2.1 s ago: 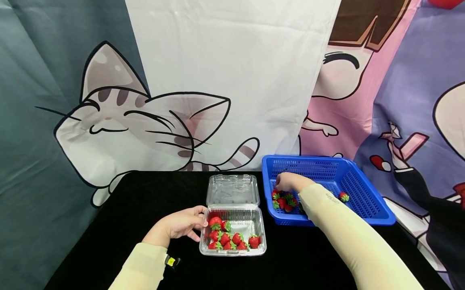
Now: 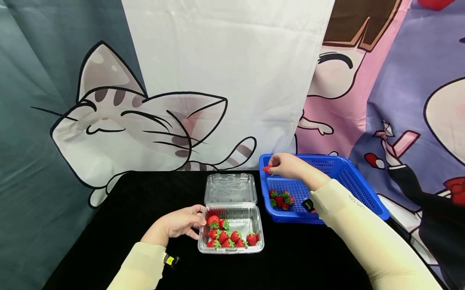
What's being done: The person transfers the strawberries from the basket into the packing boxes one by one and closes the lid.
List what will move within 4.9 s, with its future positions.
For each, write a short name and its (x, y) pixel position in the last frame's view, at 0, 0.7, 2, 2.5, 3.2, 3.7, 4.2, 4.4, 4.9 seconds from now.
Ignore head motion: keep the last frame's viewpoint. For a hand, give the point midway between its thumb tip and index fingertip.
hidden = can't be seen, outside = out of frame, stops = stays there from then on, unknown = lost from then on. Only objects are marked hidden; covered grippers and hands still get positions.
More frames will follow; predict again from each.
red strawberry: (267, 170) (239, 215) (232, 226) stops
right hand: (270, 171) (240, 217) (232, 226) (230, 209) (262, 169) (277, 169) (281, 187) (283, 192) (285, 193)

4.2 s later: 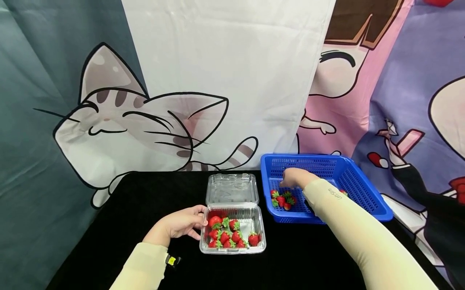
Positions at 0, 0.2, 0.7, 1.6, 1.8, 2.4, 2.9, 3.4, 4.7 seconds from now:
red strawberry: (288, 195) (288, 195) (288, 194) (284, 170) (276, 169) (246, 213) (244, 229) stops
right hand: (283, 187) (285, 192) (287, 193) (283, 173) (276, 173) (246, 217) (243, 231) (243, 233) (243, 204)

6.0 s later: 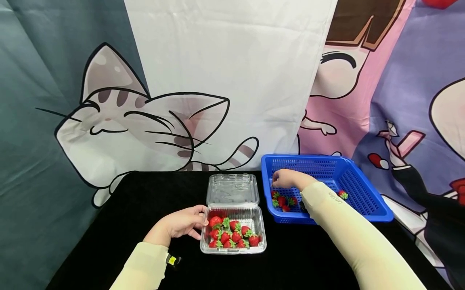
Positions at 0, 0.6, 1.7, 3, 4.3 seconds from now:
red strawberry: (275, 194) (275, 193) (276, 180) (247, 215) (250, 224)
right hand: (273, 186) (275, 195) (279, 184) (250, 220) (246, 204)

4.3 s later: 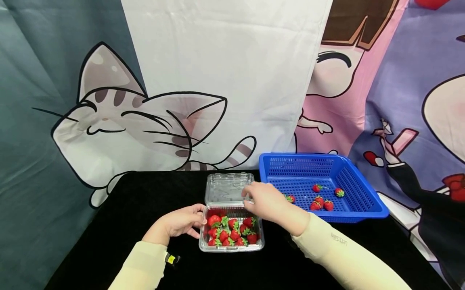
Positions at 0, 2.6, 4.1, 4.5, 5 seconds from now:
red strawberry: (328, 205) hidden (248, 211) (244, 215) (240, 216)

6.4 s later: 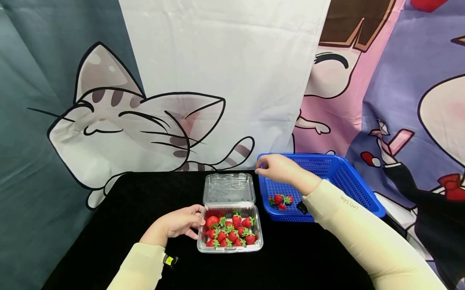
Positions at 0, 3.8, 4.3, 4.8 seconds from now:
red strawberry: hidden hidden (293, 162) (241, 208)
right hand: (256, 172) (314, 169) (291, 164) (241, 211)

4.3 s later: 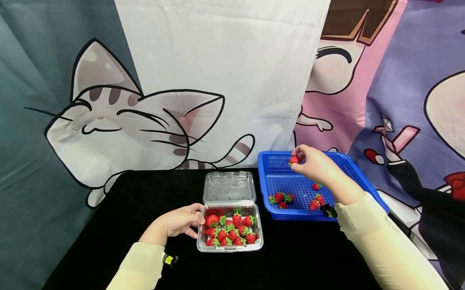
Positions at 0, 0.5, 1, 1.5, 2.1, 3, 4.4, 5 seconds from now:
red strawberry: (294, 160) (241, 208) (226, 222) (221, 220) stops
right hand: (292, 162) (241, 211) (224, 225) (219, 222) (221, 222) (222, 221) (290, 166) unknown

